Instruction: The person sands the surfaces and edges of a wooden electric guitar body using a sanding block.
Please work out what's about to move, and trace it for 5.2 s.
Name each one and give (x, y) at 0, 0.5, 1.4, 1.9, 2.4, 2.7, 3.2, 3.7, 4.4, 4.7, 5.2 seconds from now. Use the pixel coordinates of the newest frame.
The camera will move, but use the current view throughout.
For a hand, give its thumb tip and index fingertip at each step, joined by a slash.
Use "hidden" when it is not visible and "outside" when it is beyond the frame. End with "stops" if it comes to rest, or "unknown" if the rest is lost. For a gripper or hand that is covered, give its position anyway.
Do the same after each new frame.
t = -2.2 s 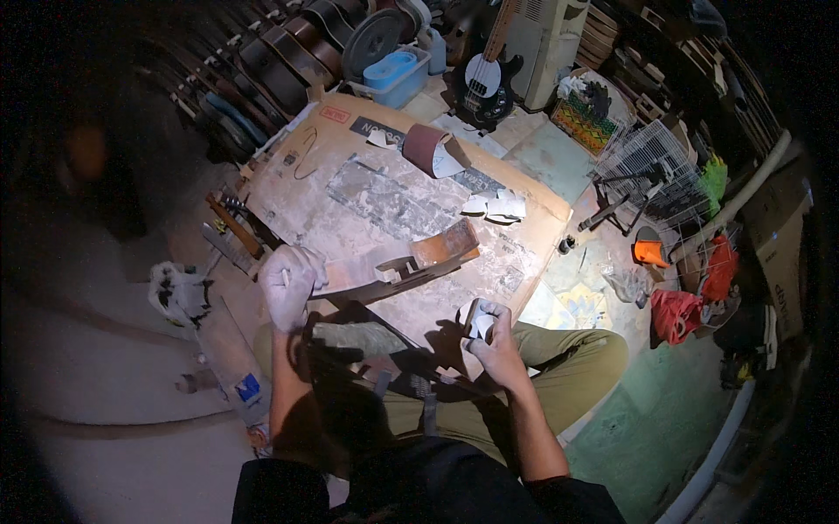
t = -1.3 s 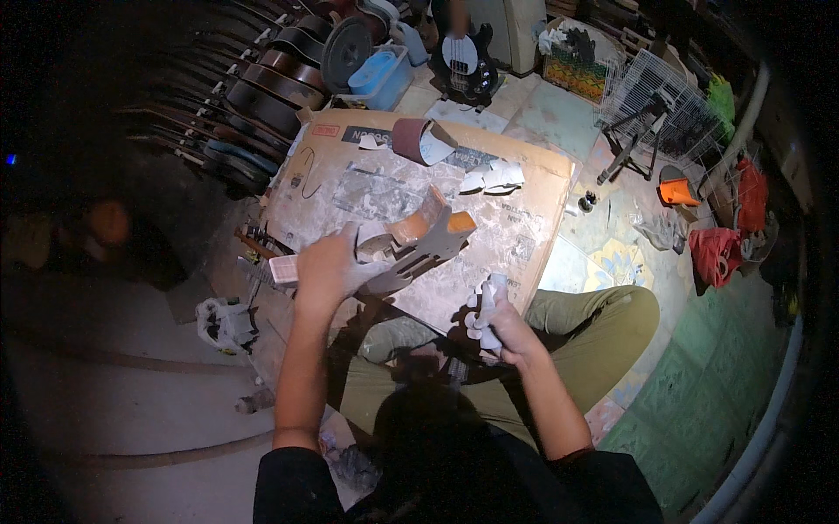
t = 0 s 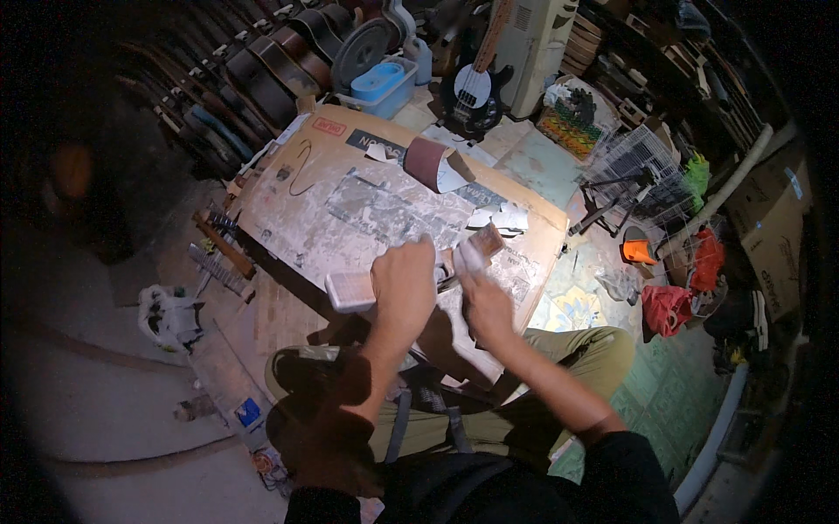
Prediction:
wooden electric guitar body: (417, 275) (415, 284) (411, 283) (405, 293) (401, 292) (405, 293) (408, 299) (410, 297) (415, 299) stops
thin folded sandpaper piece: hidden hidden hidden (496, 324) (496, 324) (496, 329) (494, 339) (491, 359) (481, 344) stops
left hand: (418, 259)/(419, 254) (413, 268)/(413, 265) (403, 269)/(404, 267) (406, 280)/(403, 272) (401, 280)/(398, 270) (398, 284)/(396, 279) (410, 292)/(407, 281) (411, 296)/(434, 281) (416, 308)/(437, 289) (418, 312)/(439, 290) (424, 313)/(443, 296)
right hand: (474, 290)/(460, 253) (459, 302)/(447, 263) (460, 300)/(451, 266) (444, 308)/(428, 274) (436, 309)/(424, 272) (494, 310)/(496, 286) (483, 331)/(483, 323) (485, 340)/(487, 336) (473, 348)/(469, 335) stops

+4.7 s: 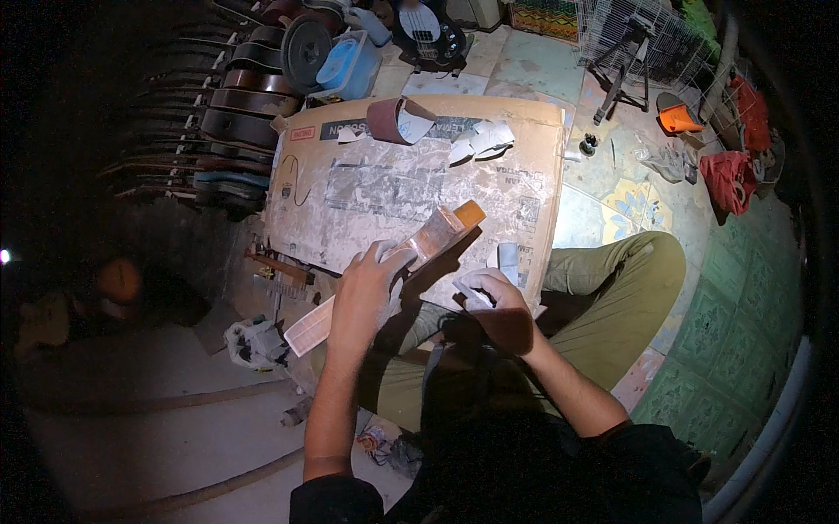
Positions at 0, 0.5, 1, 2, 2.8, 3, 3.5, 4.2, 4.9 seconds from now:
wooden electric guitar body: (388, 272) (388, 274) (392, 273) (404, 292) (394, 296) (396, 295) (393, 295) (398, 294) (392, 290)
thin folded sandpaper piece: (473, 293) (474, 292) (493, 280) (458, 306) (443, 288) (437, 283) (435, 282) (424, 272) (419, 264)
left hand: (394, 281)/(406, 253) (398, 281)/(411, 257) (398, 285)/(409, 257) (407, 306)/(400, 279) (409, 291)/(404, 283) (405, 284)/(399, 278) (412, 285)/(403, 273) (395, 281)/(391, 289) (403, 272)/(395, 264)
right hand: (467, 303)/(462, 284) (470, 303)/(463, 281) (488, 289)/(486, 273) (455, 321)/(461, 290) (442, 319)/(440, 292) (435, 316)/(434, 283) (439, 310)/(427, 278) (431, 310)/(423, 275) (432, 291)/(420, 259)

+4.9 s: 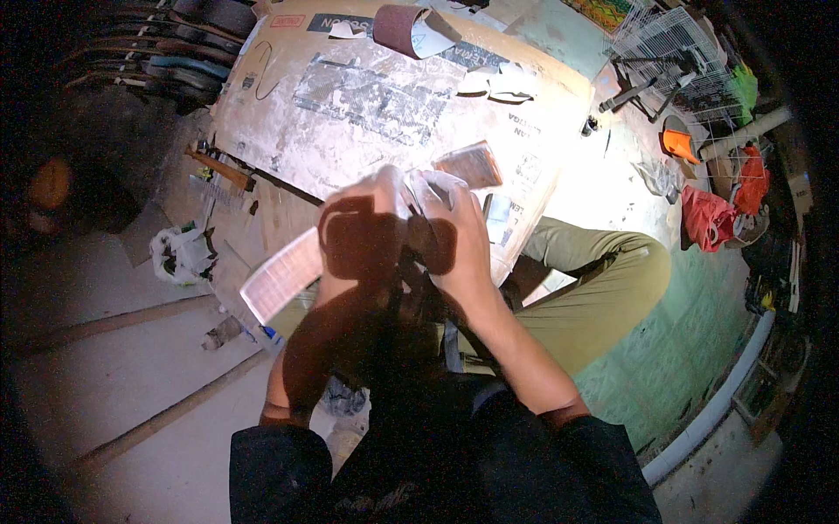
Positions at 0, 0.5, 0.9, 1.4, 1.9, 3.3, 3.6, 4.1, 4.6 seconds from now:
wooden electric guitar body: (374, 220) (374, 221) (376, 221) (372, 226) (370, 217) (358, 202) stops
thin folded sandpaper piece: (417, 196) (420, 196) (435, 213) (419, 206) (421, 192) (412, 197) (414, 192) (411, 192) (426, 224)
left hand: (393, 201)/(384, 190) (382, 198)/(378, 191) (380, 208)/(374, 198) (391, 195)/(376, 172) (405, 194)/(390, 150) (371, 172)/(373, 136) (368, 174)/(366, 149) (369, 168)/(367, 144) (377, 177)/(372, 138)
right hand: (422, 231)/(418, 191) (427, 222)/(421, 185) (444, 241)/(447, 203) (412, 245)/(424, 200) (417, 234)/(423, 195) (404, 238)/(418, 179) (407, 239)/(425, 188) (413, 241)/(422, 189) (442, 255)/(440, 203)

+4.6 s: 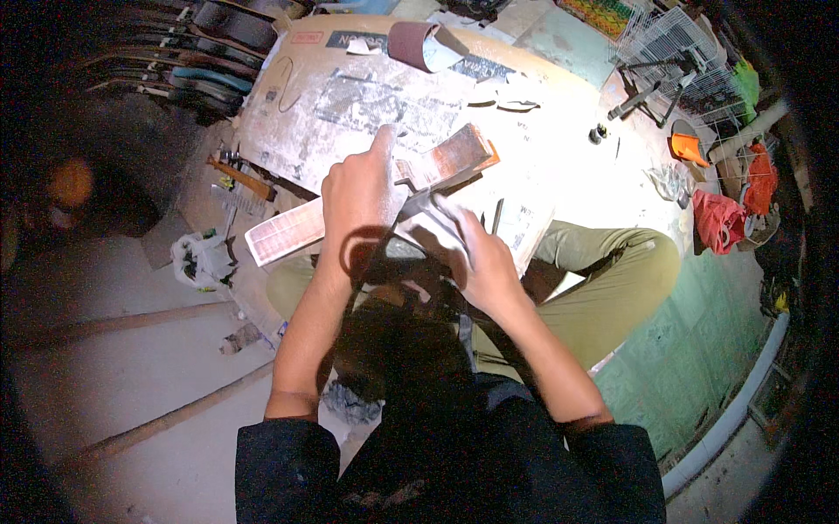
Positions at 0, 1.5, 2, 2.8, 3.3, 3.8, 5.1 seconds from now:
wooden electric guitar body: (378, 200) (385, 181) (379, 184) (377, 194) (374, 190) (375, 190) (385, 184)
thin folded sandpaper piece: (439, 220) (481, 239) (468, 211) (428, 189) (418, 180) (418, 186) (471, 203)
left hand: (393, 177)/(388, 141) (388, 177)/(414, 158) (391, 169)/(404, 137) (386, 162)/(390, 144) (384, 154)/(391, 123) (379, 160)/(388, 125) (383, 156)/(388, 137)
right hand: (455, 250)/(451, 200) (487, 266)/(478, 230) (473, 239)/(477, 186) (428, 227)/(432, 171) (421, 214)/(429, 157) (418, 220)/(427, 169) (483, 232)/(467, 192)

